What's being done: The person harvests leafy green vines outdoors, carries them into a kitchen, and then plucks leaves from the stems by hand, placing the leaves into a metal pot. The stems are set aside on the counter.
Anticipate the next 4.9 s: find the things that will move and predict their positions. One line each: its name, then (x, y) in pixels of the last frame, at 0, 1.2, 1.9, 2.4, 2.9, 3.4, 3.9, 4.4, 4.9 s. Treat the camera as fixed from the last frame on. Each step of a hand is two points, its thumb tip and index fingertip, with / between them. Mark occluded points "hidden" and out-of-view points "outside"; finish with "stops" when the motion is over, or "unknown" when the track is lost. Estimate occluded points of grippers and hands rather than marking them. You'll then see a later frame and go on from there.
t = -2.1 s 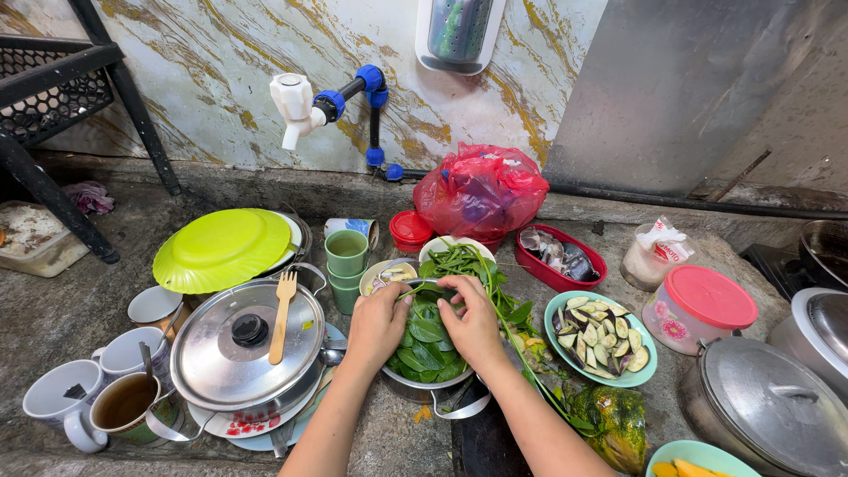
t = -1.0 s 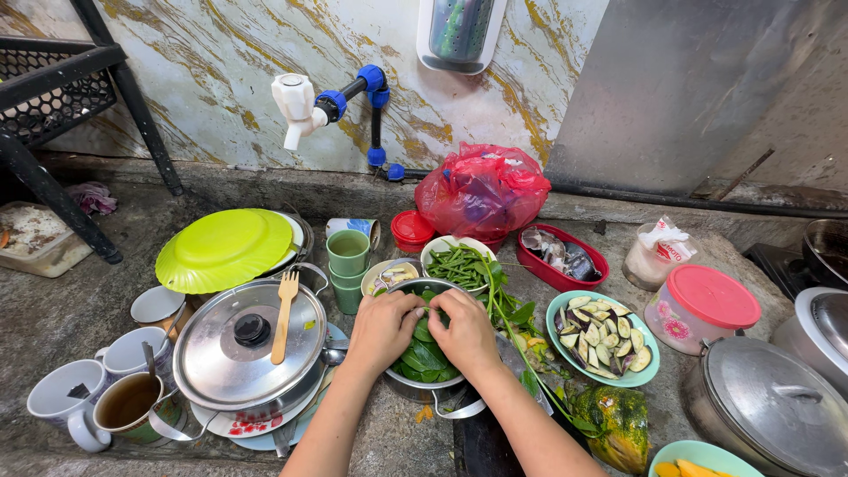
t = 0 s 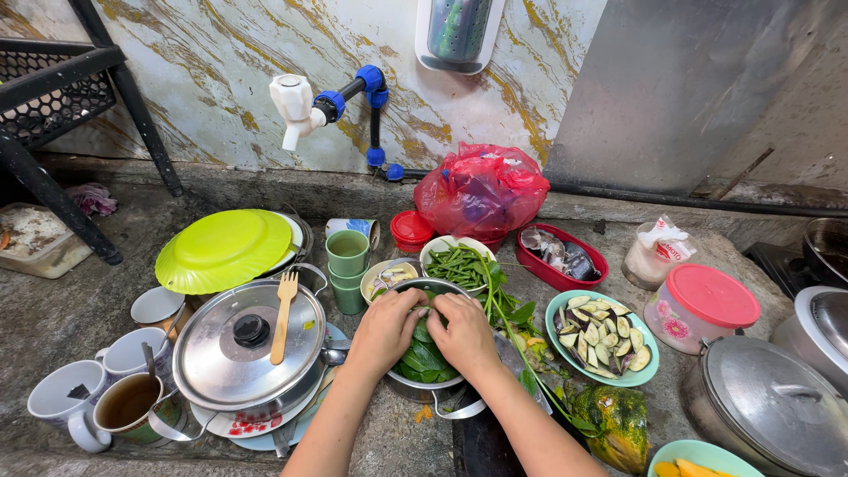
long leafy green vine: (494, 305) (493, 287) hidden hidden hidden hidden hidden hidden hidden
leafy green vine: hidden (531, 337) (559, 272) (532, 246) (428, 262) (426, 268) (425, 267) (402, 263) (414, 266)
left hand: (422, 311)/(421, 300) (444, 260)/(448, 246) (505, 295)/(517, 287) (518, 278)/(520, 272) (397, 264)/(408, 270) (403, 277)/(418, 274) (407, 285)/(402, 281) (358, 267)/(355, 266) (395, 273)/(386, 263)
right hand: (431, 312)/(436, 312) (532, 335)/(541, 337) (632, 291)/(627, 296) (597, 255)/(593, 260) (432, 281)/(430, 273) (417, 301)/(417, 293) (433, 290)/(437, 293) (436, 285)/(425, 297) (414, 302)/(412, 283)

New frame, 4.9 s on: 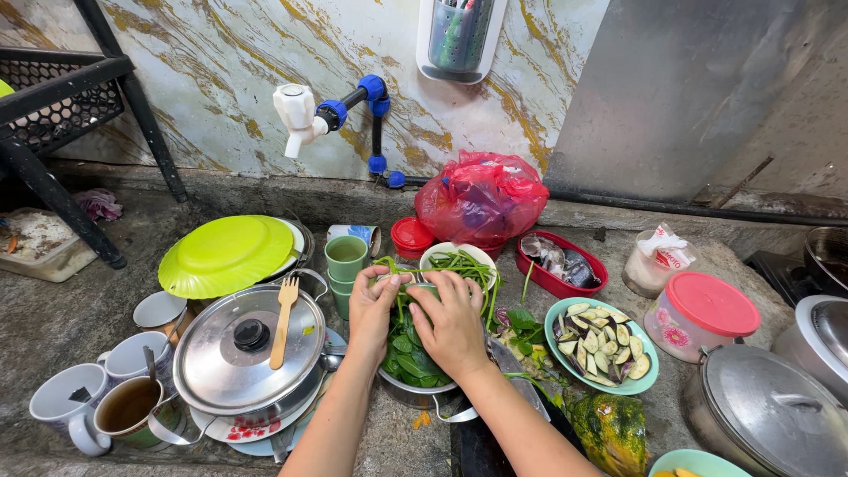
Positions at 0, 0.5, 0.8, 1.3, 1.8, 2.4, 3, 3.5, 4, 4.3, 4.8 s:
leafy green vine: (413, 272) (414, 276) (419, 277) (413, 273) (405, 278) (410, 279) (402, 288) (408, 286) (408, 301) (415, 298) (419, 301)
left hand: (395, 279)/(386, 269) (409, 297)/(405, 282) (410, 301)/(410, 291) (394, 283)/(399, 279) (387, 284)/(395, 276) (410, 290)/(414, 289) (383, 278)/(392, 272) (375, 286)/(385, 294) (371, 297)/(370, 298) (407, 310)/(393, 310) (406, 309)/(401, 305)
right hand: (412, 308)/(411, 289) (414, 307)/(415, 301) (416, 310)/(420, 309) (441, 289)/(438, 297) (411, 312)/(406, 297) (426, 303)/(430, 305) (405, 323)/(407, 313) (425, 304)/(425, 291) (424, 302)/(428, 302) (420, 308)/(425, 306) (425, 310)/(434, 315)

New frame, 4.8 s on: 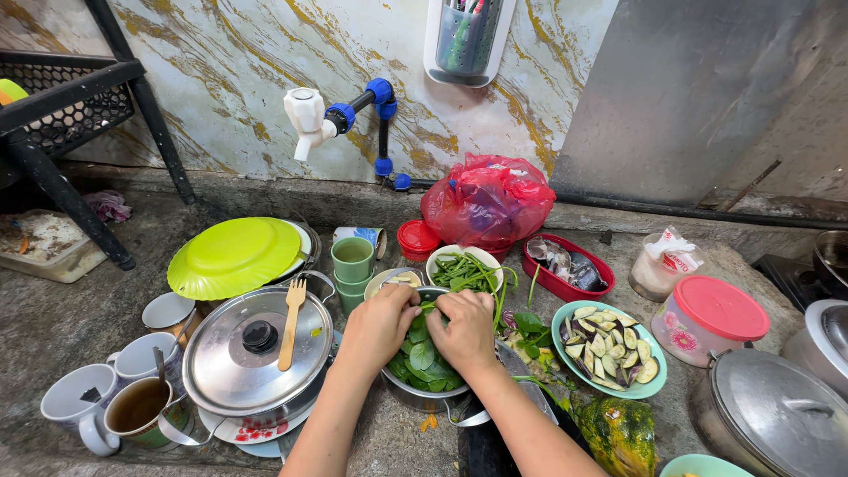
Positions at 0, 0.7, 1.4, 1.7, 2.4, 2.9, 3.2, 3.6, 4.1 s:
leafy green vine: (427, 303) (412, 280) (426, 284) (431, 287) (421, 271) (427, 291) (442, 306) (431, 279) (433, 282)
left hand: (414, 311)/(409, 307) (392, 293)/(391, 296) (417, 295)/(414, 285) (421, 302)/(419, 291) (407, 291)/(407, 279) (418, 300)/(421, 288) (430, 310)/(437, 305) (424, 285)/(435, 297) (416, 295)/(411, 299)
right hand: (433, 312)/(442, 317) (413, 323)/(411, 298) (420, 315)/(423, 308) (419, 320)/(423, 311) (429, 309)/(434, 307) (439, 293)/(437, 292) (448, 289)/(444, 302) (418, 315)/(424, 315) (442, 296)/(453, 273)

